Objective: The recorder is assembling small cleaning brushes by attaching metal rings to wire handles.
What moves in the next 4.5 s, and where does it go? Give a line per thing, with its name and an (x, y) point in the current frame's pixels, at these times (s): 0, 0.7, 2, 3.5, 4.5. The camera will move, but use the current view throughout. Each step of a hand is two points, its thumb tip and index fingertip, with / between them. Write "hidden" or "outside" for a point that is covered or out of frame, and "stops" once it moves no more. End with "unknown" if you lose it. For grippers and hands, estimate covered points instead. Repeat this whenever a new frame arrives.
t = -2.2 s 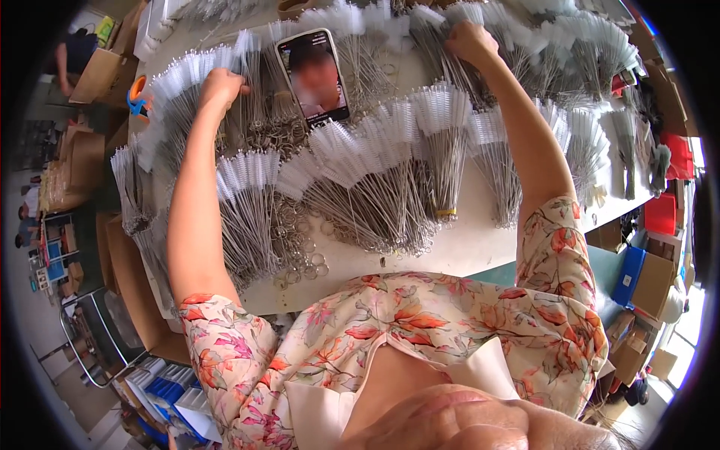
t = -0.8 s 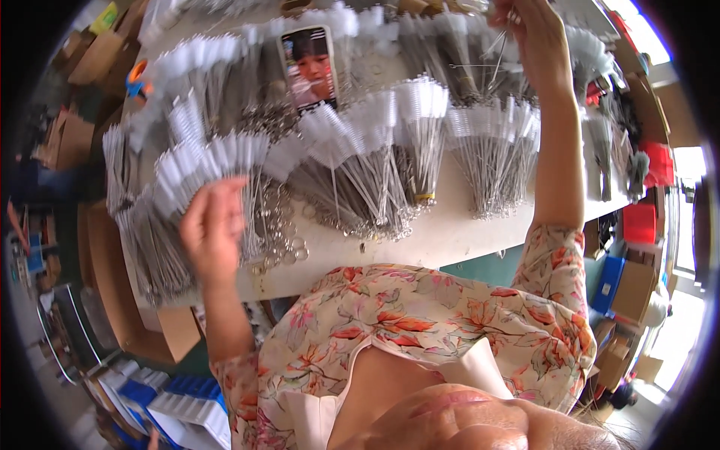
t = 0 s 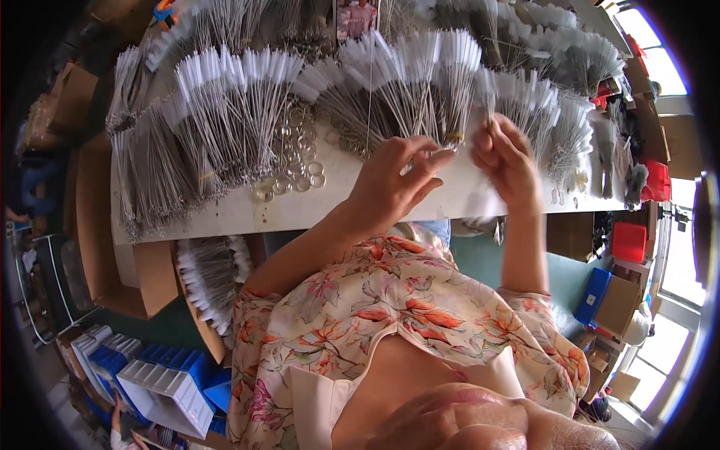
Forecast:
bunch of wire cleaning brushes: (486, 152) (482, 206) (452, 177) (346, 178) (389, 197)
metal split ring: hidden hidden (348, 196) (337, 179) (306, 210)
left hand: (434, 179)/(446, 157) (356, 210)/(357, 199) (341, 203)/(350, 178) (327, 182)/(329, 159) (267, 89)/(259, 93)
right hand: (492, 130)/(482, 131) (427, 212)/(425, 213) (368, 217)/(359, 206) (346, 180)/(343, 183) (368, 92)/(381, 91)

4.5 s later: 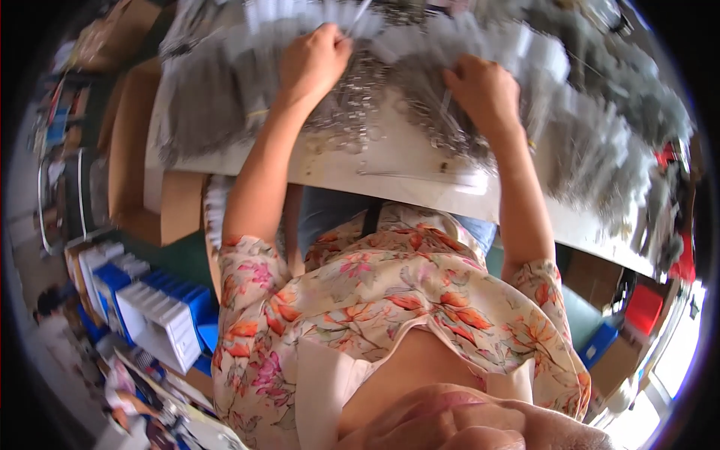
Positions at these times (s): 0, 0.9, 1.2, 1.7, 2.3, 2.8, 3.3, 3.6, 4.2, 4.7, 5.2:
bunch of wire cleaning brushes: (433, 177) (433, 177) (433, 177) (433, 177) (433, 177) (433, 177) (433, 177) (433, 177) (459, 191) (409, 192) (436, 204)
metal split ring: (362, 169) (362, 169) (362, 169) (362, 169) hidden hidden hidden hidden (371, 166) (398, 186) (414, 170)
bunch of wire cleaning brushes: (448, 96) (587, 119) (627, 142) (643, 177) (533, 96) (469, 180) (459, 201) (477, 232) (460, 194) (419, 202) (426, 165)
left hand: (345, 40)/(336, 43) (186, 95)/(184, 99) (165, 89)/(164, 85) (183, 102)/(194, 96) (449, 130)/(465, 101) (470, 171)/(492, 151) (457, 207)/(468, 178) (442, 212)/(449, 187) (368, 164)/(369, 163) (383, 179)/(400, 175) (399, 170)/(408, 141)
right hand: (451, 70)/(463, 74) (583, 138)/(586, 139) (635, 149)/(626, 146) (630, 176)/(633, 176) (535, 115)/(506, 88) (525, 103)/(507, 102) (468, 193)/(459, 195) (490, 222)/(482, 221) (404, 187)/(404, 183) (426, 197)/(418, 200) (437, 168)/(422, 170)

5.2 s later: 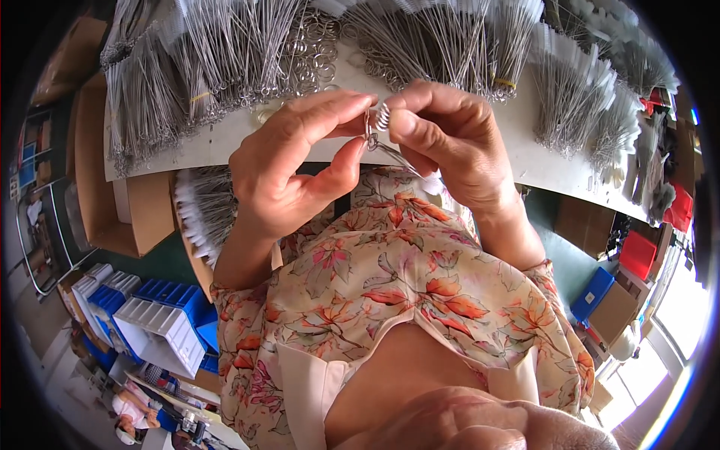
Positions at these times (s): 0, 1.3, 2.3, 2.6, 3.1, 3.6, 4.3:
bunch of wire cleaning brushes: (405, 164) (344, 160) hidden hidden hidden hidden hidden
metal split ring: (369, 126) (318, 120) hidden hidden hidden hidden hidden
bunch of wire cleaning brushes: (385, 118) (352, 152) hidden hidden hidden hidden hidden
left hand: (353, 129)/(356, 91) (309, 112)/(322, 105) (268, 185)/(267, 183) (252, 220)/(248, 215) (178, 83)/(195, 72) outside outside
right hand: (398, 119)/(382, 125) (349, 135)/(342, 125) (315, 176)/(312, 174) (307, 179)/(303, 176) (330, 156)/(323, 156) outside outside

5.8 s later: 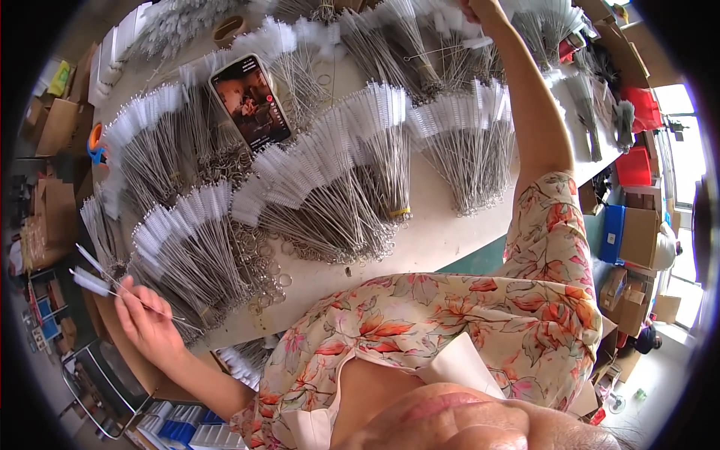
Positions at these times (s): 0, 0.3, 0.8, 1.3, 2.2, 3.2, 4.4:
bunch of wire cleaning brushes: (452, 47) (452, 51) (429, 11) (308, 311) (356, 319) (356, 298) (290, 307)
metal split ring: hidden hidden hidden hidden hidden (302, 293) (287, 286)
left hand: (127, 294)/(130, 271) (169, 292)/(181, 275) (237, 255)/(248, 236) (303, 269)/(292, 260) (328, 327)/(320, 320) (281, 309)/(283, 297) (277, 300)/(274, 282)
right hand: outside (451, 36)/(459, 34) (423, 13)/(387, 15) (299, 227)/(279, 237) (355, 310)/(355, 310) (318, 320)/(311, 317) (297, 307)/(299, 307)

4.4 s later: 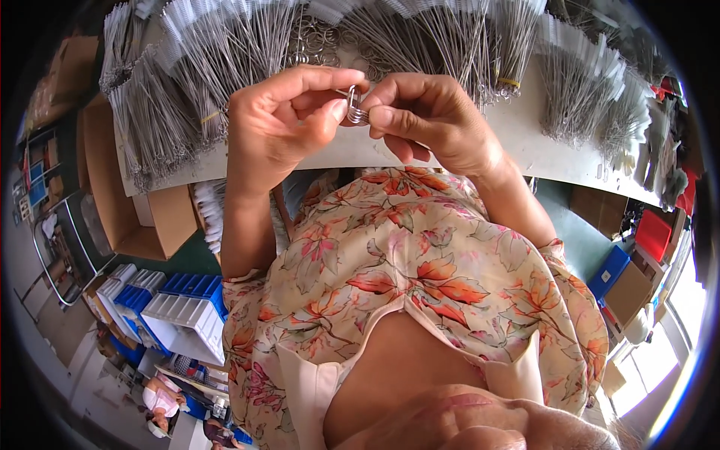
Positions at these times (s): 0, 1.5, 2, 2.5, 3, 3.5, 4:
bunch of wire cleaning brushes: (362, 115) (420, 136) stops
metal split ring: (352, 101) (316, 132) (316, 132) (316, 132) (316, 132) hidden hidden
bunch of wire cleaning brushes: hidden (594, 54) (589, 67) (644, 111) hidden outside (424, 93)
left hand: (340, 103)/(353, 73) (152, 118)/(153, 126) (142, 115)/(144, 120) (136, 115)/(135, 117) (121, 130)/(128, 115) (367, 45)/(372, 22) (420, 80)/(434, 51)
right hand: (371, 119)/(371, 125) (590, 65)/(590, 67) (590, 78)/(592, 80) (634, 113)/(636, 115) unknown

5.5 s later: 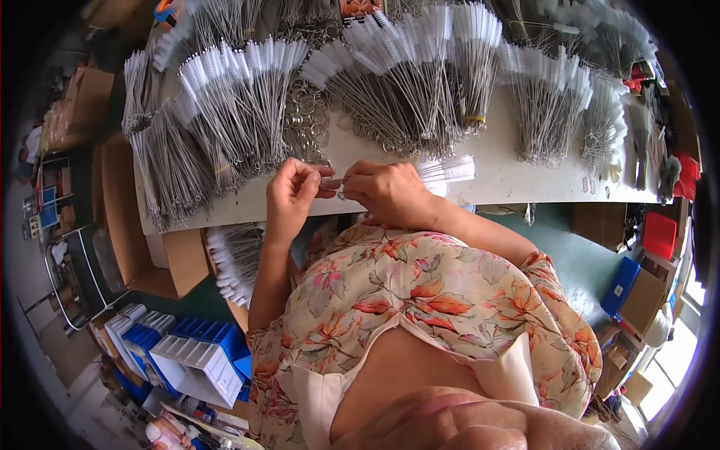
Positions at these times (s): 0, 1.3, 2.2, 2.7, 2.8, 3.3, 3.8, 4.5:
bunch of wire cleaning brushes: (411, 174) (358, 170) (339, 157) (353, 152) (351, 155) (252, 212) hidden hidden
metal split ring: (319, 182) (331, 155) (317, 131) (308, 127) (311, 139) (223, 182) hidden hidden
bunch of wire cleaning brushes: (411, 180) (358, 143) (341, 143) (352, 147) (350, 151) (253, 211) hidden hidden
left hand: (318, 172)/(320, 177) (328, 162)/(323, 129) (303, 116)/(313, 121) (299, 118)/(317, 125) (299, 125)/(305, 117) (191, 170)/(213, 153) (276, 233)/(277, 232) (277, 252)/(282, 241)
right hand: (353, 195)/(353, 192) (366, 145)/(354, 156) (348, 143)/(346, 138) (344, 130)/(339, 127) (338, 133)/(334, 130) (252, 188)/(250, 170) (323, 190)/(319, 185) (338, 165)/(332, 159)

